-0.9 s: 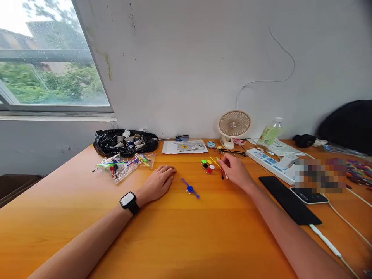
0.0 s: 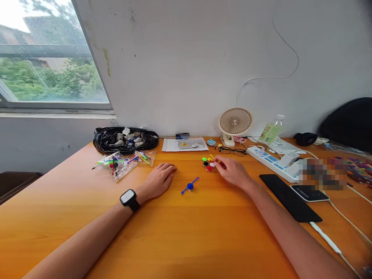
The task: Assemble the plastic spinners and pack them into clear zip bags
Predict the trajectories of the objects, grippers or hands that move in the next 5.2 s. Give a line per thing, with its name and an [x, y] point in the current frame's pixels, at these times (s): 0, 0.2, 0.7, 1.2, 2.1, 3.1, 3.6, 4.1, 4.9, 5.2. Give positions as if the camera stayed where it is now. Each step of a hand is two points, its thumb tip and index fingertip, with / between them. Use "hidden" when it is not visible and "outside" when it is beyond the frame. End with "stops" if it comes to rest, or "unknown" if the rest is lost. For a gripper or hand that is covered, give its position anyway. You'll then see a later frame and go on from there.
red round spinner base: [209, 168] [209, 168] [209, 168] [209, 168] [209, 169] [192, 216] [192, 181] [187, 189] stops
red plastic arrow: [221, 165] [218, 166] [217, 167] [217, 168] [217, 169] [201, 206] [199, 181] [198, 175] [186, 187] [189, 185]
left hand: [173, 174]/[179, 171] [173, 174]/[179, 171] [173, 174]/[179, 171] [173, 174]/[179, 171] [173, 174]/[179, 171] [173, 174]/[179, 171] [173, 174]/[179, 171] [175, 176]/[182, 173] [188, 191]/[190, 189] [188, 192]/[190, 191]
right hand: [215, 163]/[216, 166] [215, 165]/[216, 167] [215, 167]/[215, 170] [215, 167]/[215, 172] [215, 169]/[215, 173] [199, 209]/[206, 215] [197, 180]/[202, 188] [202, 174]/[199, 178] [189, 185]/[187, 181] [190, 185]/[188, 179]

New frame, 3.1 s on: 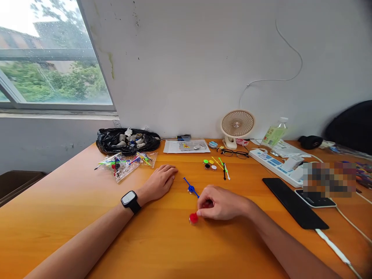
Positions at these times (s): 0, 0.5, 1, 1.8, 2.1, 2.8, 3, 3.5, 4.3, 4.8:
red round spinner base: [194, 219] [193, 183] [189, 191] stops
red plastic arrow: [203, 208] [201, 184] [199, 177] [187, 189] stops
left hand: [174, 176]/[180, 173] [174, 176]/[181, 173] [177, 178]/[183, 174] [189, 193]/[191, 191] [190, 194]/[191, 193] [193, 200]/[192, 194] [191, 194]/[192, 185] [170, 167]/[174, 166] [171, 173]/[178, 168] [171, 173]/[178, 168]
right hand: [200, 212]/[207, 218] [199, 182]/[204, 191] [204, 176]/[201, 180] [190, 187]/[189, 183] [192, 188]/[189, 181] [197, 176]/[198, 175] [198, 172]/[200, 177] [223, 155]/[225, 166] [225, 164]/[223, 163] [228, 167]/[228, 170]

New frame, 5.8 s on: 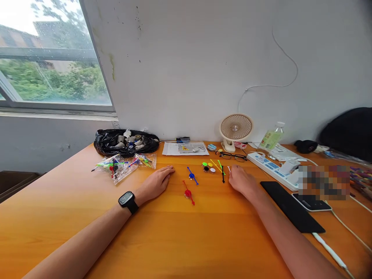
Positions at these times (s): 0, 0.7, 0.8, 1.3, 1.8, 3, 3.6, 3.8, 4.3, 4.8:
blue plastic spinner: [192, 176] [192, 176] [192, 176] [192, 176] [192, 176] [192, 176] [186, 168] stops
red round spinner base: [188, 194] [188, 194] [188, 194] [188, 194] [188, 194] [188, 192] [178, 174] stops
red plastic arrow: [188, 192] [188, 192] [188, 192] [188, 192] [188, 192] [189, 193] [178, 173] stops
white round spinner base: [213, 170] [213, 170] [213, 170] [213, 170] [213, 177] [210, 184] [209, 185] [205, 186] [187, 194] [188, 195]
white plastic arrow: [229, 170] [219, 164] [217, 165] [218, 167] [219, 175] [214, 182] [213, 183] [212, 184] [198, 187] [186, 191]
left hand: [170, 176]/[176, 170] [170, 175]/[176, 171] [170, 175]/[176, 171] [184, 189]/[192, 177] [196, 221]/[184, 223] [189, 197]/[188, 194] [185, 194]/[187, 174] [183, 188]/[185, 176] [188, 196]/[190, 186] [189, 199]/[190, 191]
right hand: [232, 172]/[233, 172] [225, 166]/[222, 166] [224, 167]/[221, 167] [223, 168]/[222, 169] [221, 173]/[223, 175] [218, 179]/[221, 181] [217, 180]/[220, 181] [214, 182]/[216, 183] [200, 187]/[200, 188] [189, 192]/[185, 194]

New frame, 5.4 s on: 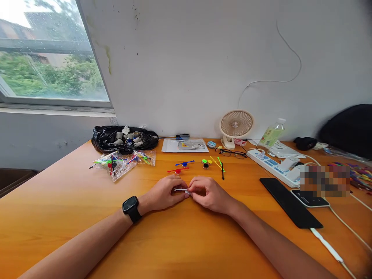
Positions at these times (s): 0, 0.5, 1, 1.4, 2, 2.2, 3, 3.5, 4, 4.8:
green plastic arrow: [221, 164] [221, 164] [221, 164] [221, 164] [221, 164] [223, 166] [227, 166] [229, 167] [208, 172] [215, 177]
black round spinner base: [206, 165] [206, 165] [206, 165] [206, 165] [206, 165] [206, 165] [206, 165] [206, 165] [206, 165] [216, 163]
left hand: [189, 195]/[188, 193] [188, 189]/[188, 178] [173, 165]/[175, 169] [158, 168]/[166, 163] [159, 172]/[169, 166] [158, 174]/[170, 166] [158, 173]/[167, 166] [158, 175]/[169, 165] [159, 173]/[169, 165] [161, 172]/[170, 166]
right hand: [193, 194]/[190, 197] [193, 189]/[193, 185] [210, 166]/[207, 171] [228, 166]/[225, 163] [227, 169]/[223, 166] [230, 169]/[225, 166] [236, 171]/[236, 172] [233, 169]/[231, 171] [215, 170]/[212, 171] [219, 174]/[215, 175]

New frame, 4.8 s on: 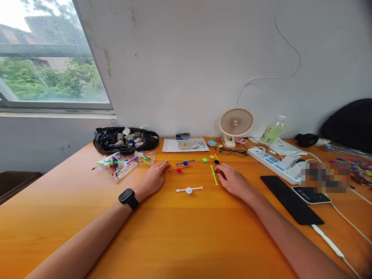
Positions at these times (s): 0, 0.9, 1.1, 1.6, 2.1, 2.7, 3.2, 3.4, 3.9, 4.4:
white plastic arrow: [189, 189] [189, 189] [189, 189] [189, 189] [189, 189] [189, 189] [189, 189] [193, 187] [183, 167] [183, 167]
green round spinner base: [205, 160] [205, 160] [205, 160] [205, 160] [205, 159] [204, 165] [207, 183] [207, 186] [191, 197] [191, 194]
green plastic arrow: [214, 175] [211, 165] [211, 160] [211, 164] [211, 164] [211, 166] [212, 177] [212, 179] [197, 188] [188, 194]
left hand: [162, 172]/[171, 165] [164, 171]/[172, 165] [164, 170]/[172, 165] [164, 171]/[171, 165] [163, 170]/[171, 165] [162, 172]/[171, 165] [183, 188]/[183, 186] [192, 210]/[197, 196] [188, 193]/[192, 175] [190, 198]/[194, 188]
right hand: [219, 173]/[216, 173] [216, 170]/[214, 169] [218, 168]/[214, 168] [217, 169]/[211, 171] [217, 171]/[211, 173] [220, 168]/[214, 167] [219, 169]/[215, 174] [217, 171]/[213, 177] [205, 179]/[201, 182] [194, 191]/[195, 189]

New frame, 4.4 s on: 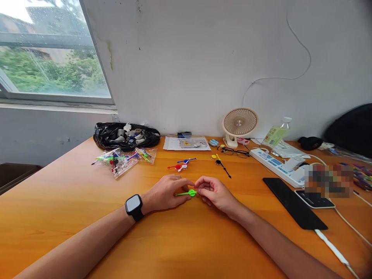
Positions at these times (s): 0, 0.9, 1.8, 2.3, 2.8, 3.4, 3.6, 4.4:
black plastic arrow: [225, 170] [225, 170] [225, 170] [223, 165] [230, 162] [232, 157] [226, 162] [225, 165]
left hand: [191, 197]/[195, 188] [192, 196]/[192, 194] [177, 167]/[180, 161] [172, 165]/[173, 163] [174, 167]/[175, 165] [175, 168]/[176, 165] stops
right hand: [195, 191]/[196, 188] [194, 186]/[197, 187] [224, 157]/[222, 165] [224, 168]/[224, 165] [231, 166]/[232, 168] [231, 159]/[228, 153] [229, 163]/[225, 162] [230, 166]/[227, 166]

